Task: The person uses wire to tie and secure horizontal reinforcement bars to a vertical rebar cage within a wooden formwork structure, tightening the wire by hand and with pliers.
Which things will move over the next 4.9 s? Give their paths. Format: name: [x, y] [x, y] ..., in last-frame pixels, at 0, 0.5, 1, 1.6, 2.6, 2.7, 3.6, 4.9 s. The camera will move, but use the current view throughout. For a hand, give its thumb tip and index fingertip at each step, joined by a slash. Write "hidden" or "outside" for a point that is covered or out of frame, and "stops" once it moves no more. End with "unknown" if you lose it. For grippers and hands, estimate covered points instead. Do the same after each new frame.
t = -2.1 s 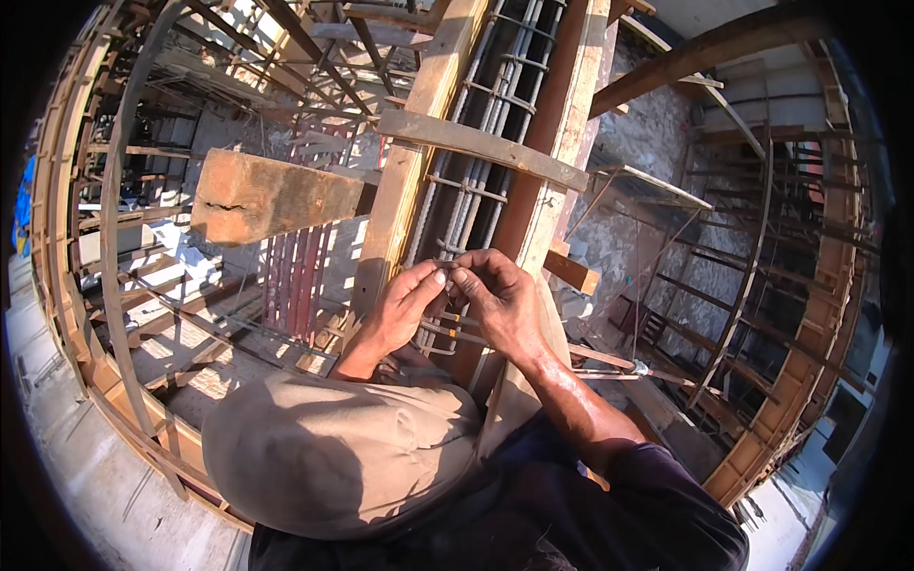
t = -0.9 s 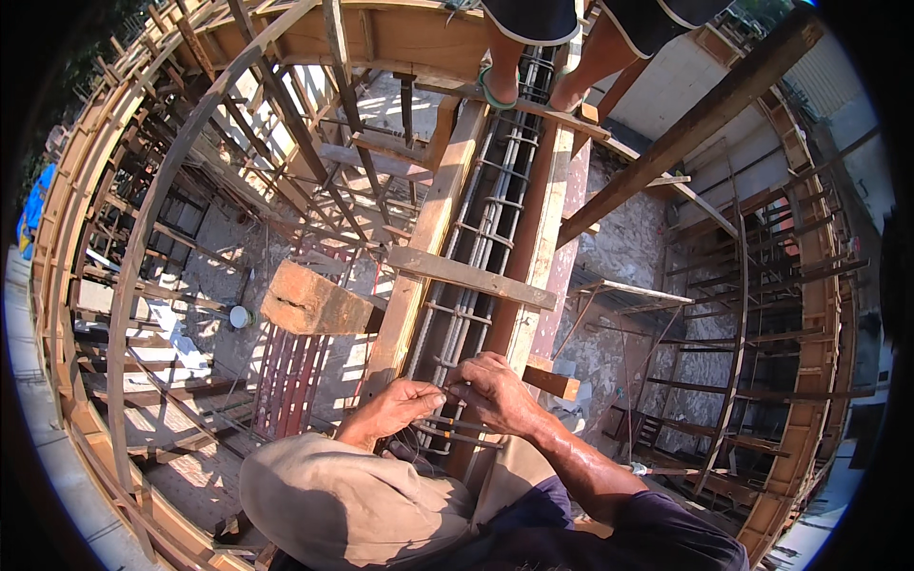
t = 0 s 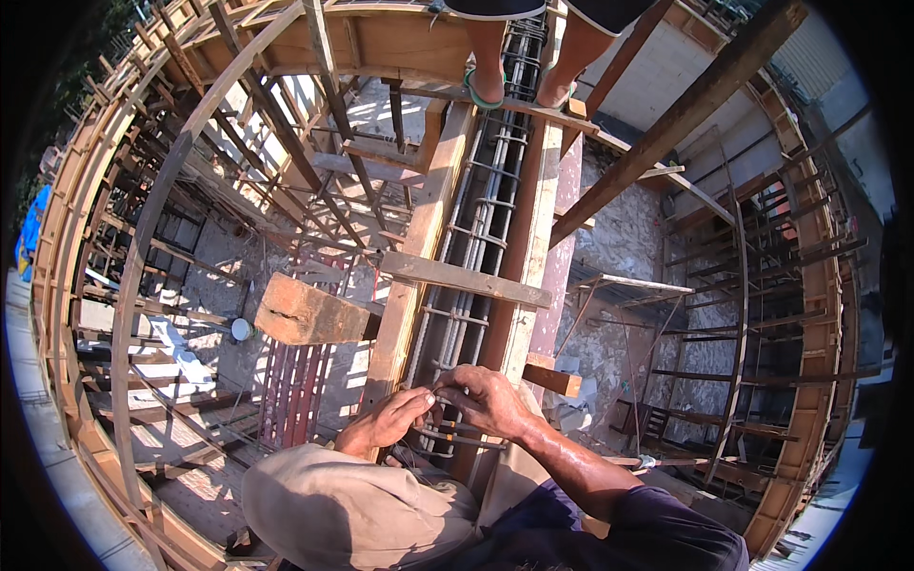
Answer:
thin steel tie wire: [433, 391] [441, 363] [419, 361] [421, 376] [433, 384] [439, 388] [431, 372] [436, 369]
left hand: [429, 398]/[433, 412] [409, 362]/[423, 366] [412, 358]/[437, 349] [410, 358]/[425, 372] [436, 388]/[440, 411] [441, 396]/[453, 405] [425, 379]/[439, 398] [437, 377]/[449, 374]
right hand: [447, 395]/[443, 386] [470, 355]/[469, 356] [426, 363]/[426, 364] [430, 377]/[440, 361] [441, 382]/[427, 377] [444, 382]/[435, 376] [445, 379]/[436, 368] [444, 369]/[446, 351]

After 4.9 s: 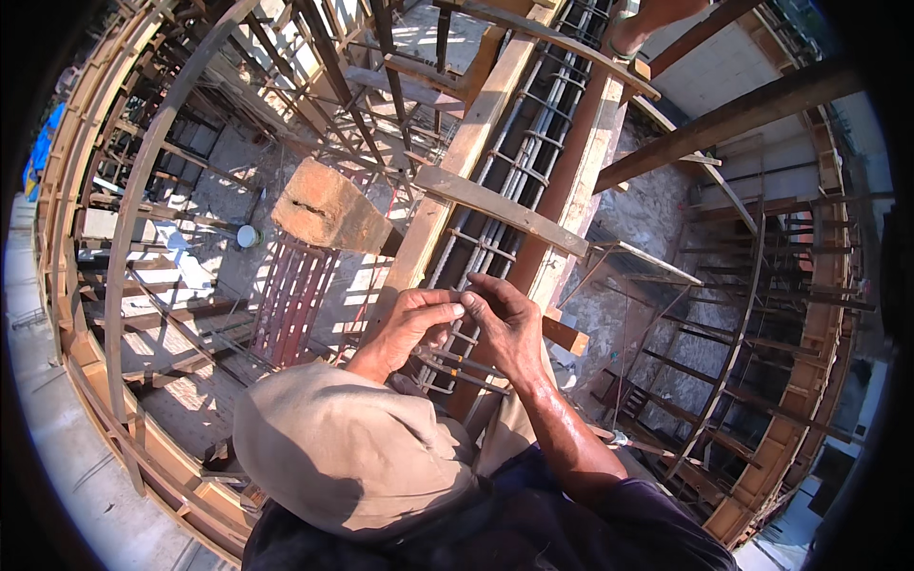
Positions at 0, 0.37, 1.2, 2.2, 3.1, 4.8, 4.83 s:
thin steel tie wire: [458, 297] [437, 294] [478, 320] [463, 326] [479, 301] [431, 266] [420, 265]
left hand: [458, 306]/[470, 305] [437, 298]/[448, 298] [443, 328]/[453, 344] [422, 366]/[430, 364] [452, 308]/[466, 313] [421, 281]/[435, 279] [421, 284]/[435, 282]
right hand: [469, 298]/[472, 279] [449, 305]/[441, 278] [515, 320]/[517, 316] [501, 299]/[500, 295] [509, 287]/[510, 264] unknown

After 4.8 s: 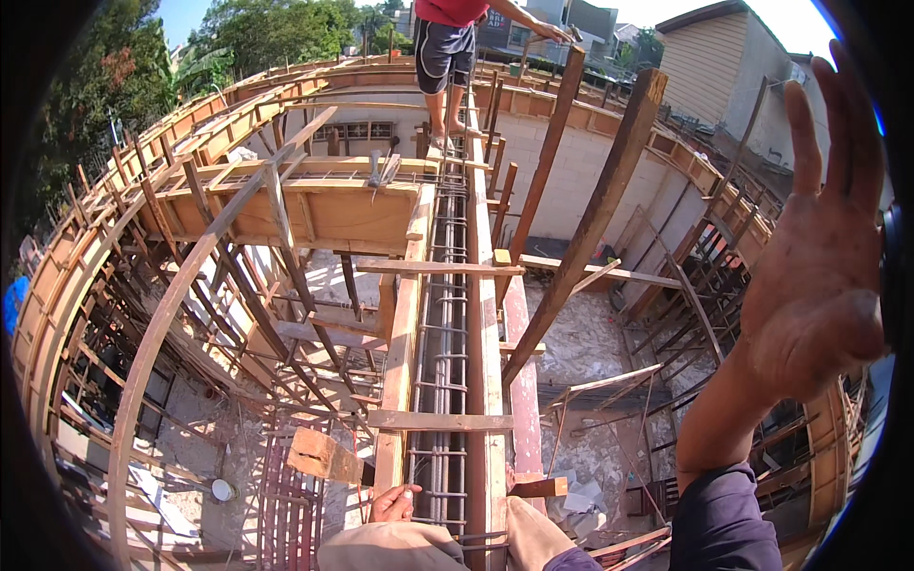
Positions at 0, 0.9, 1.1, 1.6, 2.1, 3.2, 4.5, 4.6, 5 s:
thin steel tie wire: [411, 480] [403, 495] [270, 471] [400, 471] [459, 545] [458, 488] [453, 455] stops
metal pliers: [478, 541] [455, 541] [449, 541] [452, 538] [462, 513] stops
left hand: [417, 493]/[427, 489] [390, 509]/[399, 502] [278, 484]/[281, 463] [389, 493]/[397, 487] [454, 548]/[459, 560] [392, 518]/[389, 517] [431, 476]/[433, 476] [437, 471]/[437, 472] [446, 470]/[446, 468]
right hand: [729, 221]/[745, 145] [472, 555]/[470, 536] [473, 554]/[468, 537] [474, 554]/[466, 539] [467, 536]/[453, 541] [467, 493]/[471, 488] [471, 451]/[476, 451] [473, 448]/[473, 452] [470, 440]/[464, 445]

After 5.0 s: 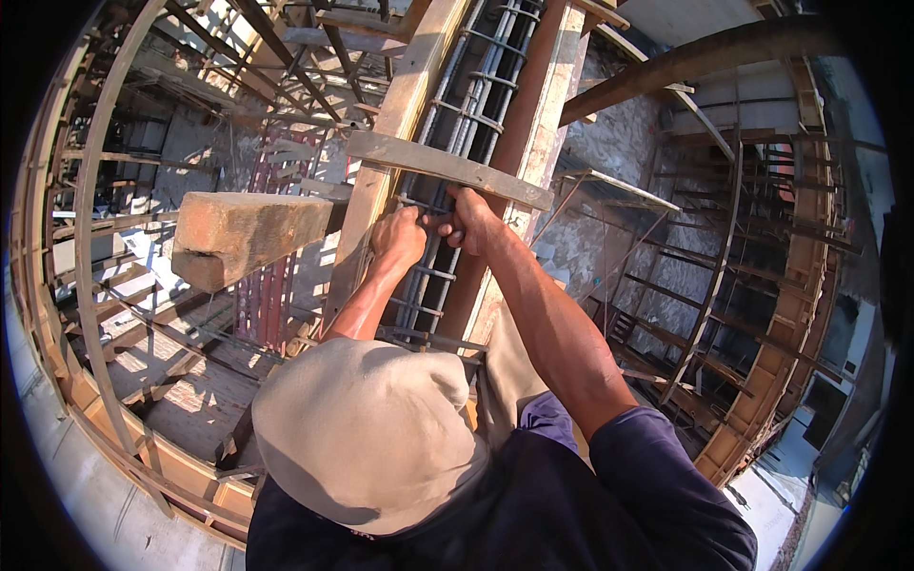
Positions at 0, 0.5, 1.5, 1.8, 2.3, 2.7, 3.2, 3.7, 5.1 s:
left hand: [416, 225]/[417, 222] [417, 226]/[425, 212] [425, 213]/[424, 212] [427, 221]/[425, 209] [422, 213]/[424, 201] [425, 211]/[427, 202] [422, 208]/[423, 198] [422, 211]/[426, 205] [420, 202]/[414, 206]

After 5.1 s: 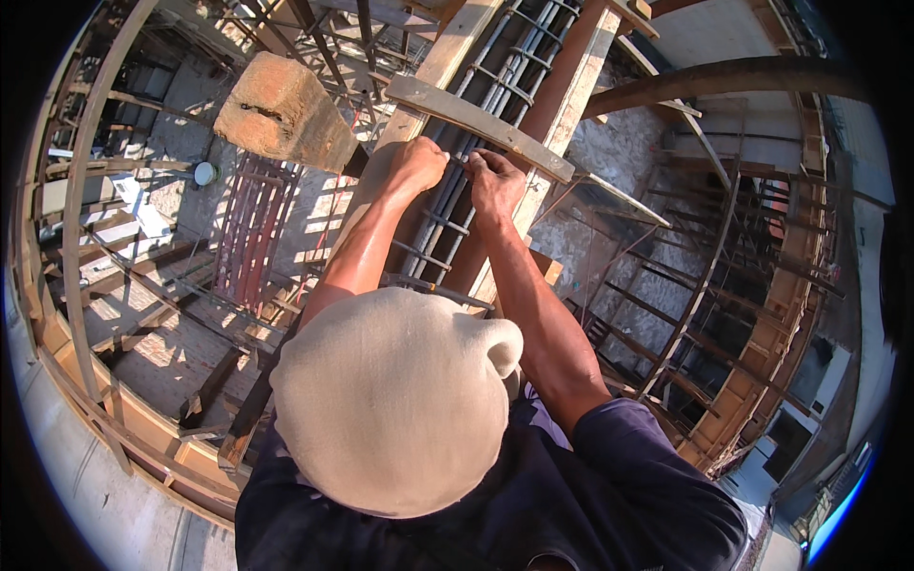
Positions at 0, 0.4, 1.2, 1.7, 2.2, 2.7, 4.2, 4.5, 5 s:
thin steel tie wire: [458, 158] [460, 164] [479, 152] [463, 163] [469, 175] [408, 169] [457, 192] [459, 172] [469, 167]
left hand: [444, 159]/[436, 163] [448, 161]/[444, 163] [461, 144]/[457, 157] [456, 171]/[459, 160] [480, 161]/[486, 158] [388, 161]/[389, 147] [474, 236]/[470, 231] [437, 180]/[443, 185] [464, 166]/[484, 172]
right hand: [470, 160]/[471, 158] [457, 173]/[459, 167] [464, 166]/[468, 159] [475, 161]/[478, 160] [441, 204]/[442, 196] [441, 196]/[429, 180] [464, 180]/[469, 172] [474, 162]/[466, 166] [439, 316]/[454, 274]

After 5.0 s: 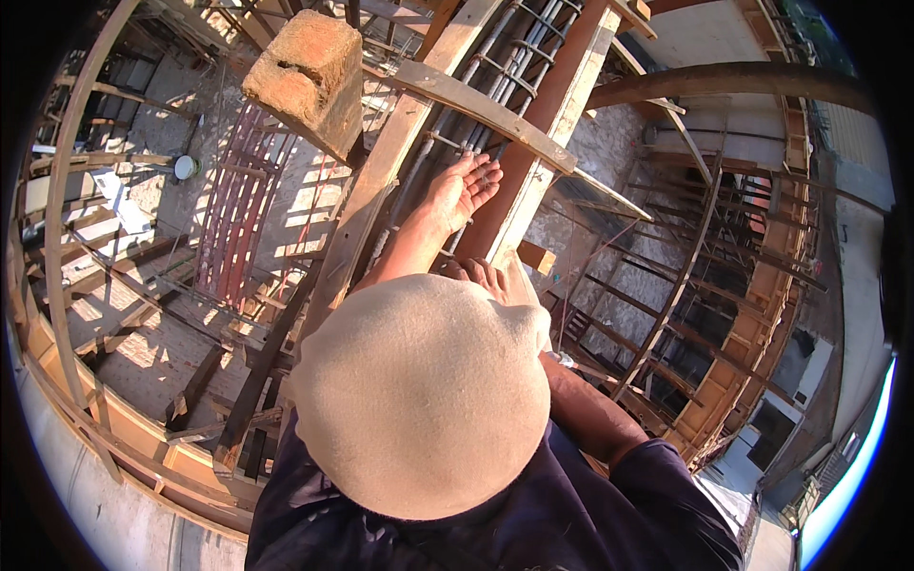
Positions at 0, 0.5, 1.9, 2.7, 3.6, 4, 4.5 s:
metal pliers: [448, 261] [446, 276] [524, 227] [506, 201] [513, 189] [509, 188] [537, 170]
left hand: [467, 152]/[486, 159] [478, 167]/[473, 180] [495, 210]/[505, 171] [538, 210]/[541, 197] [538, 197]/[544, 171] [537, 213]/[549, 192] [543, 176]/[554, 158]
right hand: [444, 303]/[459, 260] [460, 311]/[473, 291] [508, 205]/[514, 225] [525, 222]/[522, 235] [538, 228]/[540, 213] [550, 239]/[549, 228] [557, 205]/[564, 151]

